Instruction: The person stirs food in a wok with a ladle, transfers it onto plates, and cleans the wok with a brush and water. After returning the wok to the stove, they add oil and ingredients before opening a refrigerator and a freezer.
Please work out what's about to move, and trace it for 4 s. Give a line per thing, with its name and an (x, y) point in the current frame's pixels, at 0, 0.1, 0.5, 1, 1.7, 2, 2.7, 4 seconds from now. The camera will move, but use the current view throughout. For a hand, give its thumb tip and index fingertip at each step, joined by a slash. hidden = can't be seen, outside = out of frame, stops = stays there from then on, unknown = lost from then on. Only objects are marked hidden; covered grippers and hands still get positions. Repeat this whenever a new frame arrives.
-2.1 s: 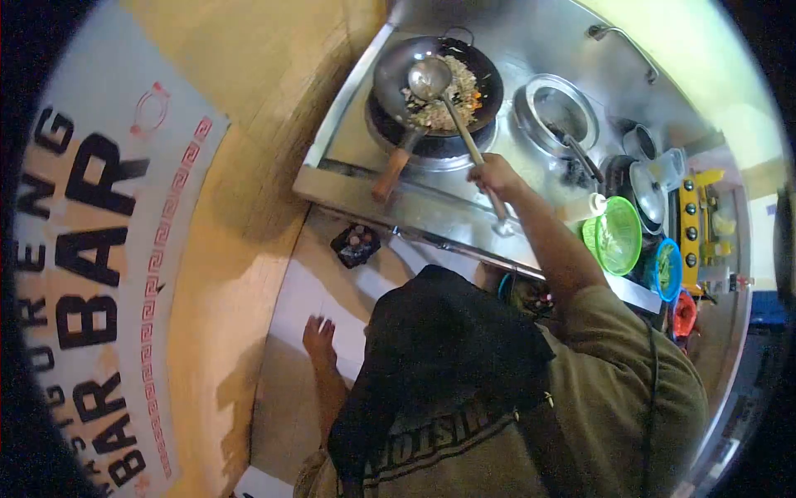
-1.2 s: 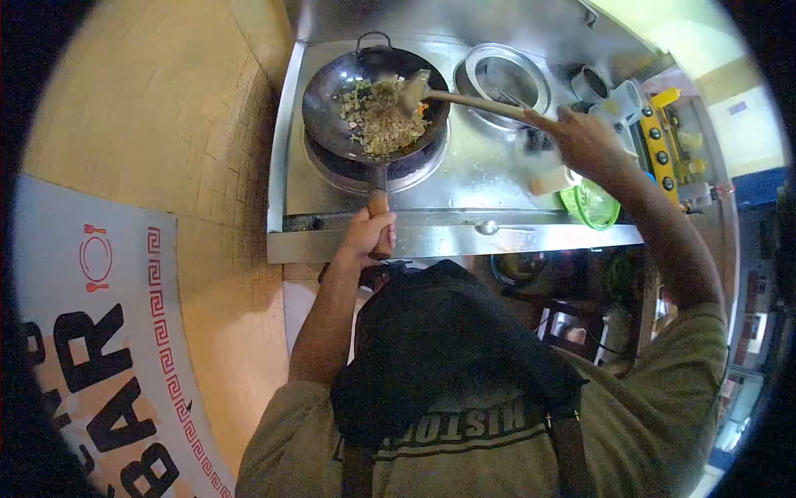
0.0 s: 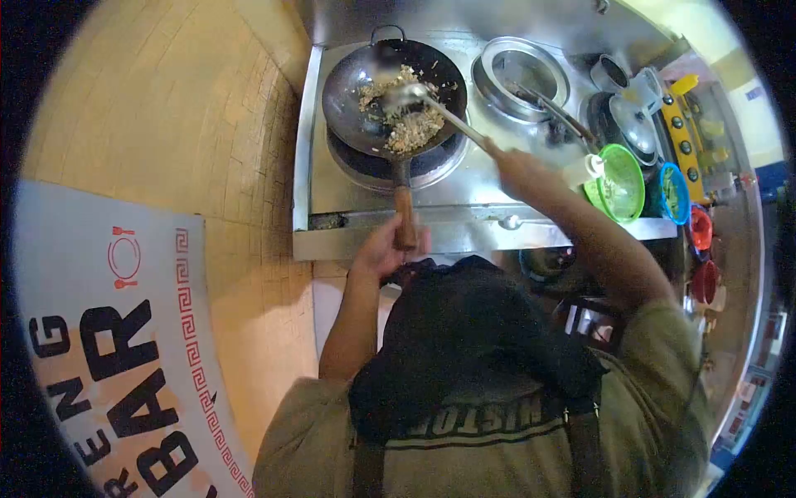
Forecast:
black wok with wooden handle: (394, 100) (395, 102) (400, 134) (399, 122) (393, 103) (397, 116) (389, 104) (387, 105)
long metal ladle: (463, 128) (452, 142) (480, 179) (486, 138) (439, 118) (485, 136) (468, 121) (449, 131)
left hand: (404, 222)/(418, 230) (417, 206)/(424, 217) (419, 243)/(420, 257) (416, 213)/(416, 224) (408, 212)/(411, 209) (432, 218)/(430, 226) (418, 212)/(417, 212) (413, 213)/(410, 211)
right hand: (505, 170)/(493, 144) (488, 179)/(476, 151) (541, 232)/(520, 197) (557, 179)/(535, 147) (473, 155)/(463, 128) (543, 171)/(519, 146) (500, 157)/(493, 135) (464, 154)/(458, 141)

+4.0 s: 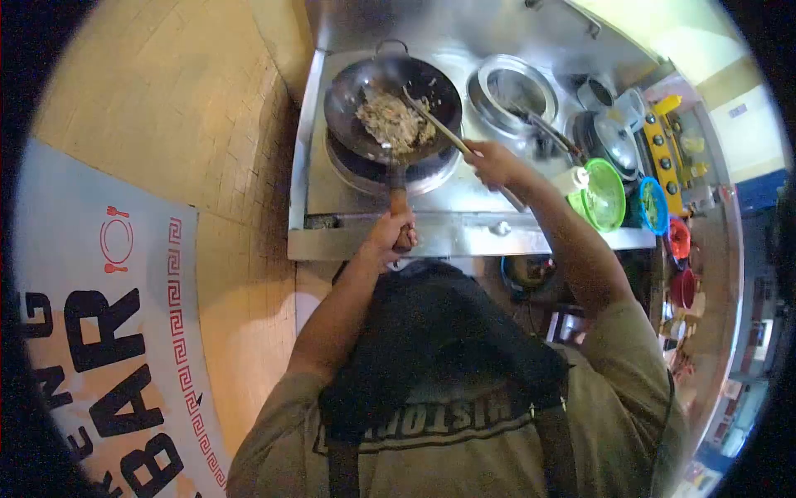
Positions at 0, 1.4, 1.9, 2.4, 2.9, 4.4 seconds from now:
long metal ladle: (453, 138) (447, 147) (422, 142) (502, 143) (501, 101) (496, 132)
left hand: (414, 214)/(410, 212) (419, 213)/(418, 219) (420, 211)/(417, 218) (422, 210)/(418, 216) (396, 124)/(417, 129) (418, 203)/(417, 210)
right hand: (466, 160)/(459, 148) (481, 188)/(472, 162) (466, 182)/(448, 153) (558, 184)/(531, 156) (530, 192)/(522, 148) (552, 165)/(527, 141)

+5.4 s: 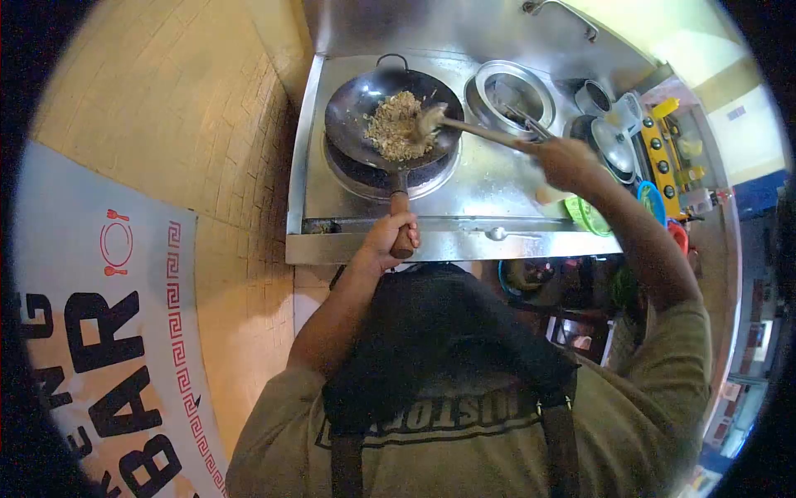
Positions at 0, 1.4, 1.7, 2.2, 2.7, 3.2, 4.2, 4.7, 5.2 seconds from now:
long metal ladle: (493, 136) (463, 170) (461, 148) (435, 126) (489, 166) (443, 149) (415, 131) (496, 159) (426, 130)
left hand: (414, 217)/(410, 225) (418, 215)/(416, 223) (409, 214)/(408, 222) (418, 212)/(416, 222) (430, 214)/(429, 222) (414, 217)/(413, 222) (426, 216)/(423, 224) (423, 214)/(422, 221) (412, 217)/(410, 221)
right hand: (546, 160)/(522, 140) (498, 202)/(485, 182) (490, 190)/(478, 161) (459, 170)/(449, 143) (520, 198)/(505, 172) (462, 180)/(454, 164) (445, 176)/(435, 147) (545, 195)/(520, 167) (460, 172)/(447, 144)

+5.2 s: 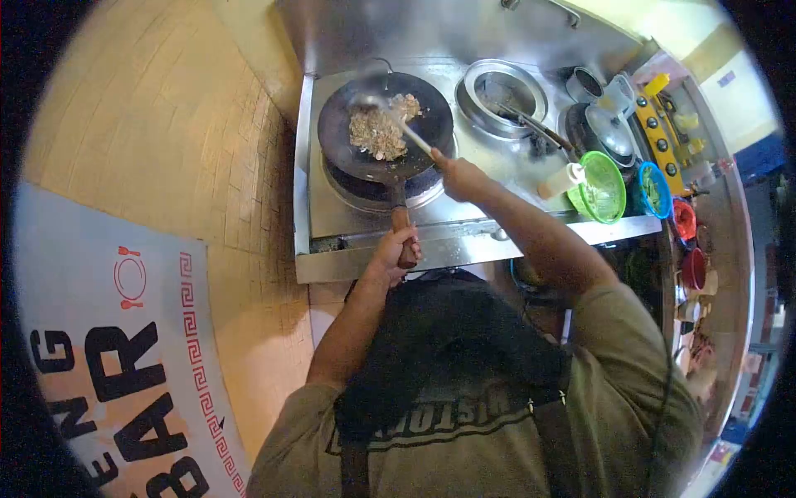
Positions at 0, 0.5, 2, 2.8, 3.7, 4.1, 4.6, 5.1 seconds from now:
black wok with wooden handle: (386, 127) (386, 126) (386, 126) (386, 126) (386, 126) (388, 144) (392, 153) (391, 137)
long metal ladle: (418, 139) (452, 180) (354, 156) (385, 160) (427, 151) (472, 178) (475, 186) (472, 159)
squeeze bottle with white cap: (561, 181) (561, 181) (470, 100) (562, 180) (551, 188) stops
left hand: (414, 228)/(413, 231) (408, 216)/(402, 208) (368, 161)/(362, 175) (386, 156)/(392, 160) (404, 209)/(383, 206) (429, 238)/(428, 247) (424, 266)/(424, 288) (414, 232)/(416, 236)
right hand: (456, 177)/(440, 151) (474, 213)/(474, 189) (484, 118)/(480, 104) (533, 191)/(555, 177) (465, 192)/(448, 165) (531, 217)/(505, 186) (548, 229)/(517, 199) (538, 198)/(515, 169)

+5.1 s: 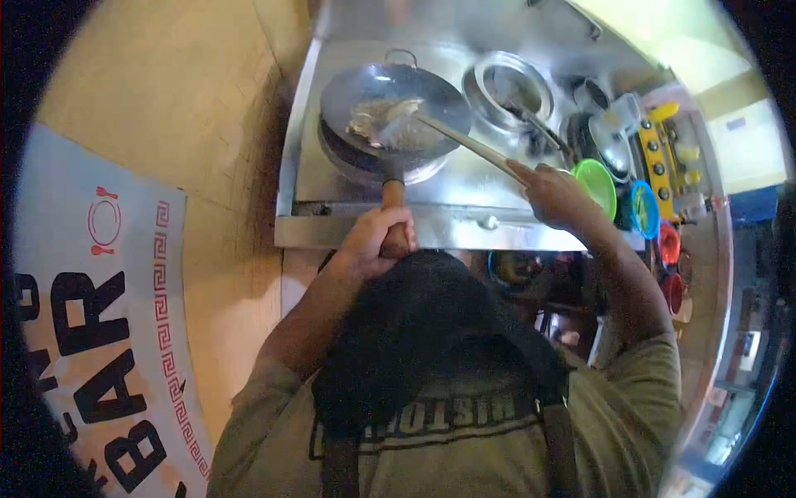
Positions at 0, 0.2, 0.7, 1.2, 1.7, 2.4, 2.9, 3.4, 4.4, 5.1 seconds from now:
black wok with wooden handle: (396, 112) (389, 109) (389, 103) (390, 109) (382, 102) (392, 112) (390, 106) (392, 107) (389, 102) (391, 100)
long metal ladle: (478, 148) (511, 143) (426, 123) (511, 128) (448, 136) (475, 145) (440, 141) (427, 113) (475, 162) (448, 142)
left hand: (409, 212)/(410, 216) (397, 204)/(397, 210) (392, 211)/(394, 209) (407, 208)/(404, 214) (402, 210)/(399, 210) (423, 213)/(421, 220) (411, 207)/(409, 213) (416, 207)/(415, 216) (411, 208)/(409, 214) (404, 203)/(404, 211)
right hand: (537, 198)/(520, 166) (575, 191)/(554, 158) (459, 171)/(450, 139) (566, 160)/(541, 133) (476, 163)/(469, 145) (510, 184)/(495, 157) (474, 188)/(464, 159) (464, 166)/(452, 138) (523, 206)/(504, 176) (480, 187)/(471, 160)

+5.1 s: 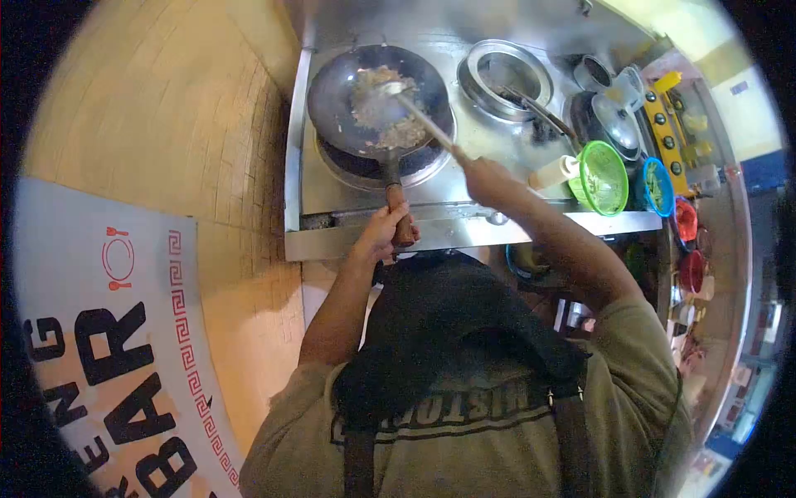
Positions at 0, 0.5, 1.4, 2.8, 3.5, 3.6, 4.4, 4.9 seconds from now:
black wok with wooden handle: (378, 102) (378, 101) (396, 125) (369, 109) (370, 112) (370, 112) (373, 124) (375, 109)
long metal ladle: (440, 137) (491, 108) (484, 143) (443, 134) (471, 133) (477, 149) (457, 149) (429, 146)
left hand: (405, 204)/(406, 212) (386, 129)/(418, 133) (416, 216)/(420, 227) (396, 210)/(397, 208) (410, 205)/(410, 211) (409, 205)/(409, 209) (415, 215)/(416, 225) (395, 207)/(404, 211)
right hand: (478, 179)/(466, 153) (531, 204)/(517, 160) (551, 181)/(515, 150) (492, 165)/(478, 143) (535, 166)/(521, 145) (541, 181)/(522, 154) (513, 195)/(490, 161) (477, 176)/(454, 150)

